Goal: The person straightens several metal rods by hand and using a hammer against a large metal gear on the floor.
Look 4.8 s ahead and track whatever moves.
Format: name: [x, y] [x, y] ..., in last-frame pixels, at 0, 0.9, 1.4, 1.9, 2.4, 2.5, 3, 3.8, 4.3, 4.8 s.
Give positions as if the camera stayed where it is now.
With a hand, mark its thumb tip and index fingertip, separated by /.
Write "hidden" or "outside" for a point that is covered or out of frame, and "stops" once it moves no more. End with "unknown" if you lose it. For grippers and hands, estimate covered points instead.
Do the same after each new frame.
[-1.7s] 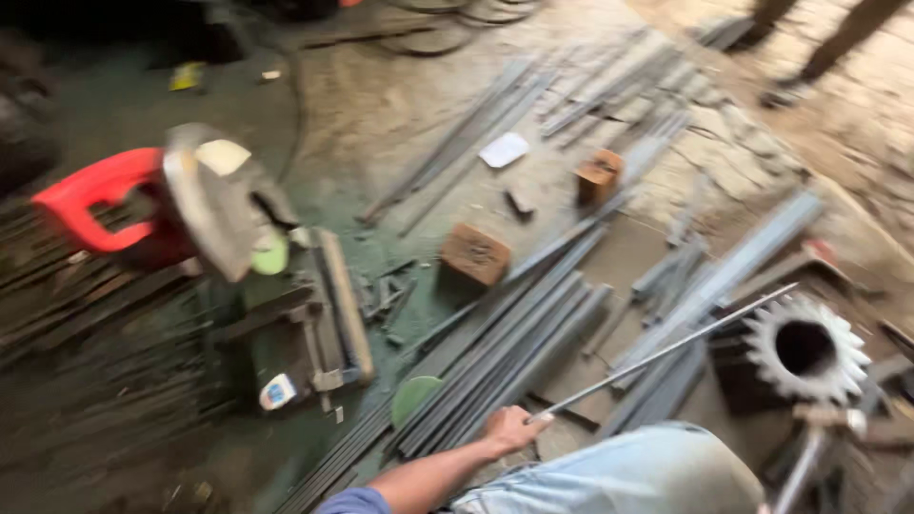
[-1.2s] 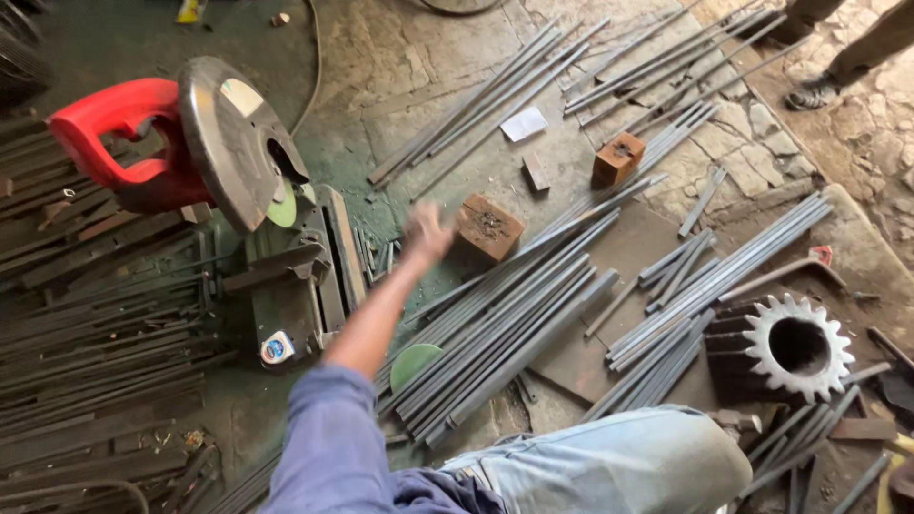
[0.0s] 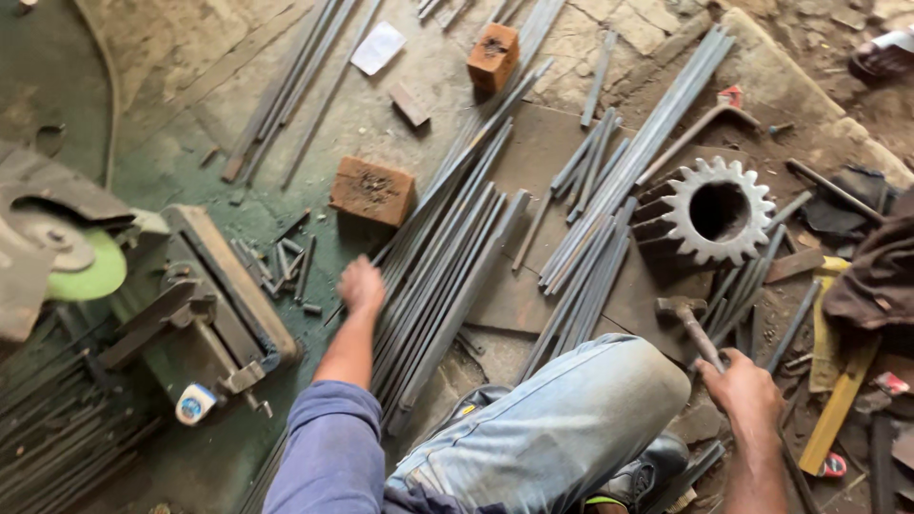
metal-handled hammer: [700, 340] [700, 357] [771, 436] [771, 436] [771, 436] [771, 436] [771, 436] [818, 400] outside [848, 373]
thin steel rod: hidden [532, 260] [708, 232] [706, 234] [779, 251] [828, 266] outside [764, 237] [751, 248] [746, 284]
left hand: [376, 268]/[364, 262] [512, 300]/[512, 297] [595, 295]/[586, 288] [561, 292]/[549, 293] [705, 297]/[699, 320] [767, 305]/[769, 335] outside [638, 309]/[629, 323] [605, 313]/[599, 322] [660, 321]/[646, 342]
right hand: [698, 363]/[725, 351] [690, 410]/[683, 389] [848, 428]/[845, 420] [890, 496]/[877, 487] outside outside [663, 411]/[683, 408] [666, 398]/[653, 411] [758, 337]/[781, 329] [702, 386]/[718, 384]

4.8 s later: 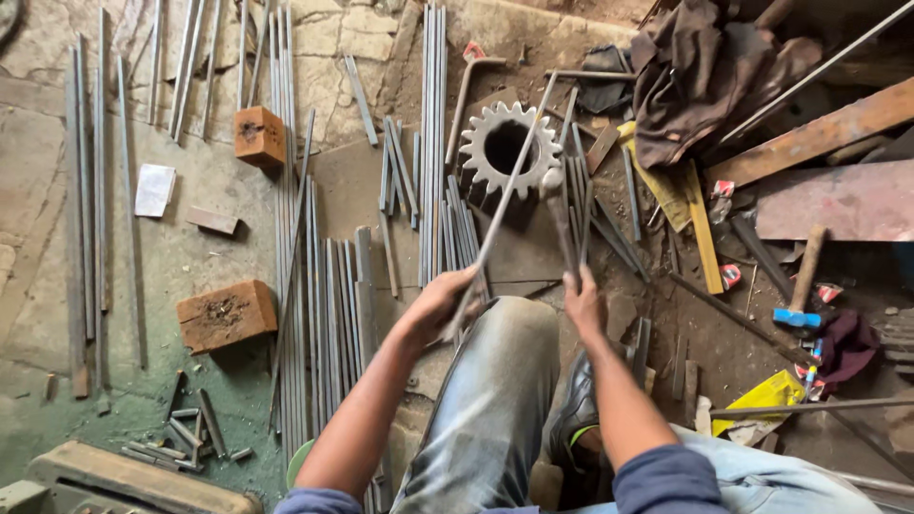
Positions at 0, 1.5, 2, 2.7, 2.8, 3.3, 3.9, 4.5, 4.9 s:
metal-handled hammer: [563, 228] [619, 176] [587, 132] [536, 186] [533, 192] [456, 281] [433, 292] [431, 287] [429, 279]
thin steel rod: [506, 197] [497, 208] [473, 244] [467, 257] [470, 250] [367, 308] [96, 245] [109, 248] [109, 248]
left hand: [472, 266]/[475, 289] [435, 308]/[426, 309] [402, 357]/[402, 365] [408, 351]/[413, 370] [406, 346]/[413, 364] [348, 371]/[357, 376] [101, 327]/[49, 315] [329, 318]/[301, 298] [282, 346]/[251, 342]
right hand: [569, 277]/[582, 266] [615, 246]/[602, 257] [594, 187]/[584, 206] [554, 226]/[561, 236] [553, 236]/[557, 245] [540, 294]/[540, 300] [538, 304]/[540, 315] [531, 305]/[536, 312] [530, 308]/[537, 305]

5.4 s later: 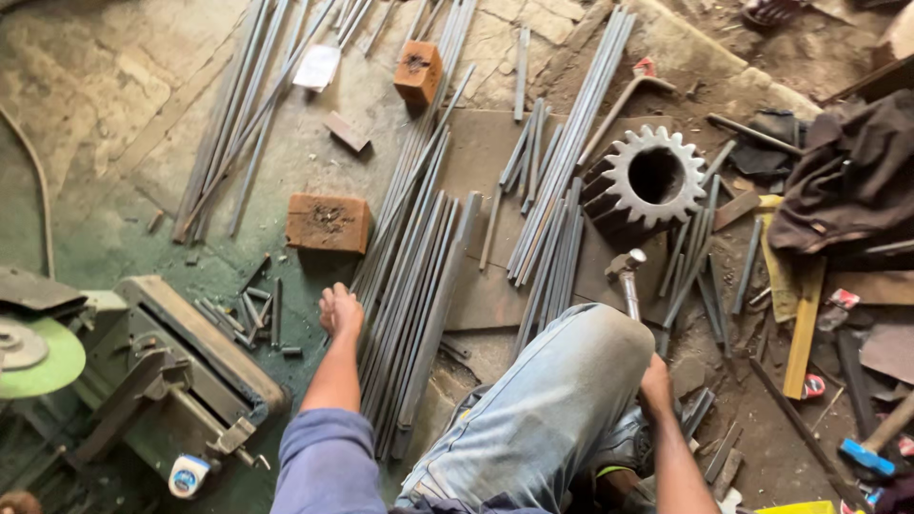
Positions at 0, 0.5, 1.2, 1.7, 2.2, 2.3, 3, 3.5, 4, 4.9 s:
metal-handled hammer: [628, 286] [639, 296] [624, 343] [627, 361] [628, 398] [628, 400] [651, 341] [769, 262] [721, 254] [635, 363]
thin steel rod: [403, 197] [427, 235] [591, 266] [673, 214] [766, 201] [765, 205] [673, 232] [681, 211] [688, 200] [754, 214]
left hand: [355, 292]/[345, 289] [408, 325]/[403, 330] [519, 346]/[516, 343] [667, 266]/[680, 281] [788, 261]/[814, 282] [789, 258]/[810, 285] [640, 306]/[633, 324] [628, 274]/[623, 283] [609, 275]/[610, 292] [764, 268]/[771, 305]
right hand: [628, 356]/[631, 353] [647, 360]/[638, 383] [629, 406]/[620, 428] [637, 406]/[628, 424] [629, 411]/[629, 418] [629, 413]/[627, 419] [636, 409]/[629, 404] [733, 335]/[724, 320] [708, 313]/[720, 309] [621, 390]/[623, 379]

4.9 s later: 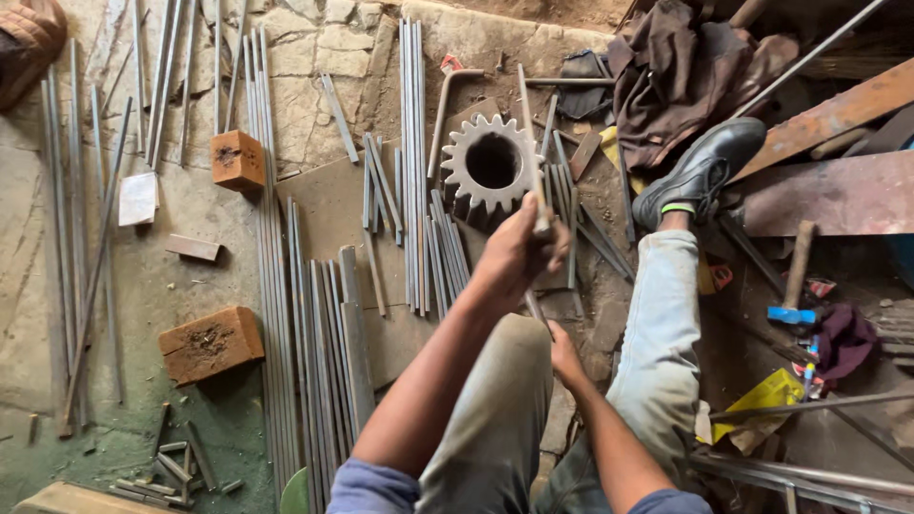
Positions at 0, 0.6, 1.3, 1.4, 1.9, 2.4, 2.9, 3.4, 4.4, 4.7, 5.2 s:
metal-handled hammer: [536, 307] [541, 316] [550, 261] [569, 221] [525, 147] [532, 149] [536, 270] [533, 271] [546, 311] [526, 252] [541, 302]
thin steel rod: [531, 146] [545, 123] [490, 178] [482, 195] [449, 246] [451, 250] [506, 85] [520, 151] [563, 128] [562, 128] [553, 130]
left hand: [528, 194]/[550, 220] [554, 165]/[579, 185] [445, 287]/[445, 303] [428, 306]/[430, 323] [391, 365]/[391, 381] [398, 365]/[392, 378] [471, 206]/[465, 192] [483, 247]/[485, 260] [574, 178]/[599, 193] [575, 166]/[604, 193] [552, 165]/[590, 192]
right hand: [534, 336]/[533, 325] [534, 341]/[535, 331] [565, 313]/[557, 333] [580, 284]/[570, 302] [541, 178]/[542, 193] [548, 193]/[549, 212] [555, 307]/[556, 325] [550, 315]/[554, 332] [550, 321]/[550, 336] [553, 320]/[551, 337] [545, 322]/[542, 333]

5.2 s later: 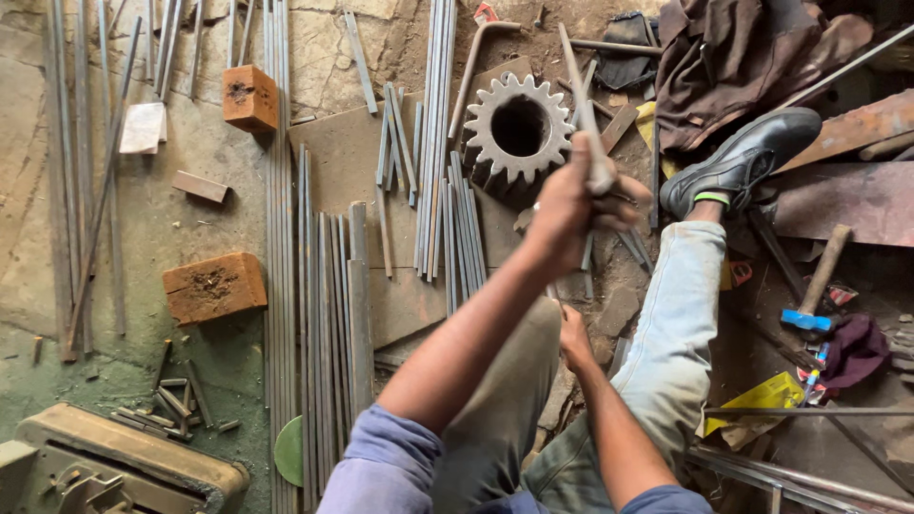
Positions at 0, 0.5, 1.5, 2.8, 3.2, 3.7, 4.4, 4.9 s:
metal-handled hammer: [548, 283] [611, 192] [679, 46] [523, 222] [520, 221] [520, 221] [517, 223] [543, 244]
thin steel rod: [581, 103] [524, 145] [478, 204] [113, 184] [144, 206] stops
thin steel rod: hidden hidden hidden hidden hidden [296, 245] [290, 246] [315, 228]
thin steel rod: hidden hidden hidden hidden hidden [297, 231] [297, 241] [335, 233]
left hand: [576, 142]/[615, 175] [470, 251]/[475, 265] [385, 321]/[382, 337] [124, 273]/[77, 255] [327, 297]/[297, 279] [314, 318]/[298, 314] [307, 324]/[298, 321] [337, 299]/[327, 303]
right hand: [550, 303]/[546, 314] [611, 267]/[600, 280] [649, 109]/[634, 118] [539, 284]/[536, 288] [539, 278]/[538, 282] [539, 277]/[535, 281] [532, 283]/[531, 284] [552, 275]/[555, 299]

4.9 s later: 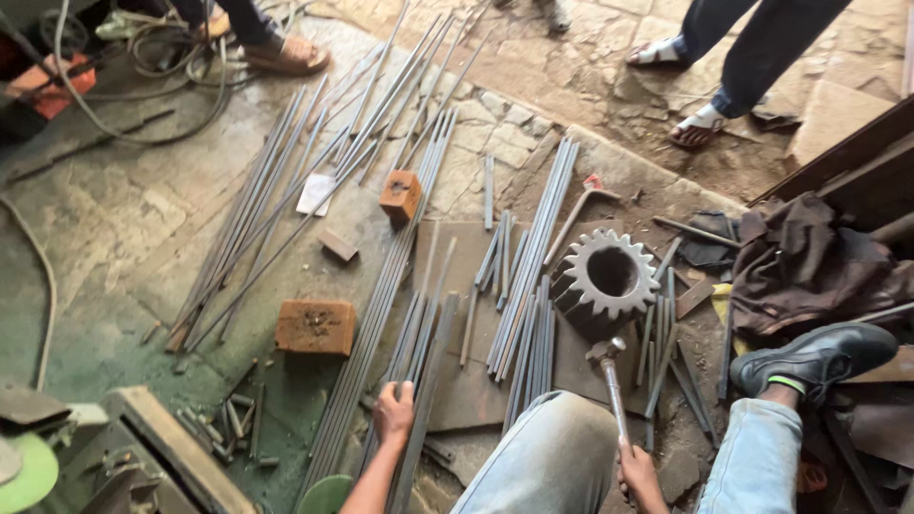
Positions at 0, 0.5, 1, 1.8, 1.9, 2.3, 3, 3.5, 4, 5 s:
metal-handled hammer: [614, 393] [618, 397] [618, 399] [622, 418] [623, 430] [620, 434] [615, 401] [748, 353] [682, 314] [679, 291]
thin steel rod: [414, 307] [491, 286] [592, 238] [680, 287] [697, 285] [704, 288] [617, 271] [657, 288] [636, 292] [560, 322]
thin steel rod: [430, 317] [502, 300] [525, 290] [529, 321] stops
left hand: [409, 376]/[396, 377] [464, 340]/[456, 344] [549, 307]/[544, 273] [679, 313]/[684, 340] [704, 313]/[713, 339] [707, 314]/[732, 338] [540, 363]/[536, 370] [551, 350]/[540, 358] [533, 354]/[523, 358] [453, 391]/[446, 395]
right hand: [618, 427]/[614, 454] [621, 433]/[616, 460] [623, 431]/[615, 457] [625, 447]/[616, 470] [625, 448]/[616, 471] [624, 453]/[614, 475] [613, 456]/[603, 457] [726, 436]/[703, 432] [683, 376]/[667, 388] [675, 356]/[670, 369]

